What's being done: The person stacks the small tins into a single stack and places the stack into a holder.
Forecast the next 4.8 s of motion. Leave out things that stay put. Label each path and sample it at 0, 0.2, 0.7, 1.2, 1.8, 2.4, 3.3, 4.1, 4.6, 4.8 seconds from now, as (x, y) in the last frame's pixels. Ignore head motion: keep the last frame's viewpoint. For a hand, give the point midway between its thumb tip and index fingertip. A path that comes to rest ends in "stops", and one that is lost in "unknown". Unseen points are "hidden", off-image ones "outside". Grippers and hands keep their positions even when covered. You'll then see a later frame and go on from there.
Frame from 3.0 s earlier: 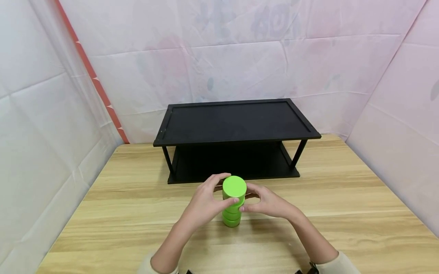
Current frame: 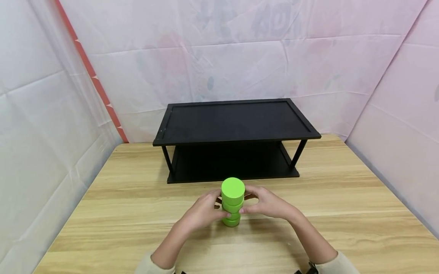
round green tin: (233, 191) (233, 191) (233, 191) (233, 191) (233, 191) (233, 191) (232, 192) (235, 186) (233, 184) (233, 181)
left hand: (235, 208) (235, 209) (233, 218) (234, 218) (234, 218) (234, 219) (235, 220) (236, 216) stops
right hand: (240, 202) (240, 206) (241, 213) (240, 215) (240, 215) (240, 217) (241, 217) (242, 214) (240, 212) (239, 210)

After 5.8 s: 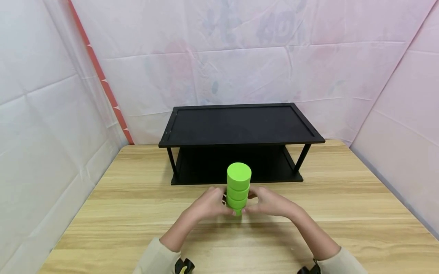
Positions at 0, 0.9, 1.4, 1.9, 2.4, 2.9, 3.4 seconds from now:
round green tin: (239, 177) (239, 169) (243, 166) (242, 164) (242, 162) (242, 162) (243, 155)
stack of three green tins: (237, 203) (238, 196) (240, 193) (240, 191) (241, 190) (241, 188) (241, 184)
left hand: (239, 207) (240, 202) (242, 197) (242, 194) (243, 193) (243, 192) (244, 189)
right hand: (245, 206) (244, 200) (245, 196) (246, 194) (246, 193) (246, 192) (246, 187)

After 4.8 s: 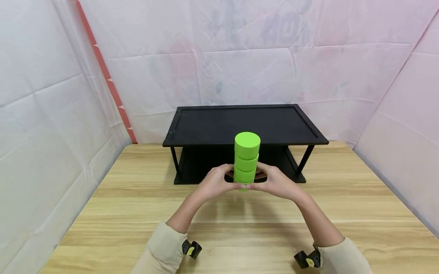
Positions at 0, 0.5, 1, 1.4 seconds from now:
round green tin: (247, 145) (247, 143) (248, 140) (249, 134)
stack of three green tins: (245, 176) (244, 173) (245, 171) (245, 166)
left hand: (247, 180) (246, 178) (248, 175) (248, 171)

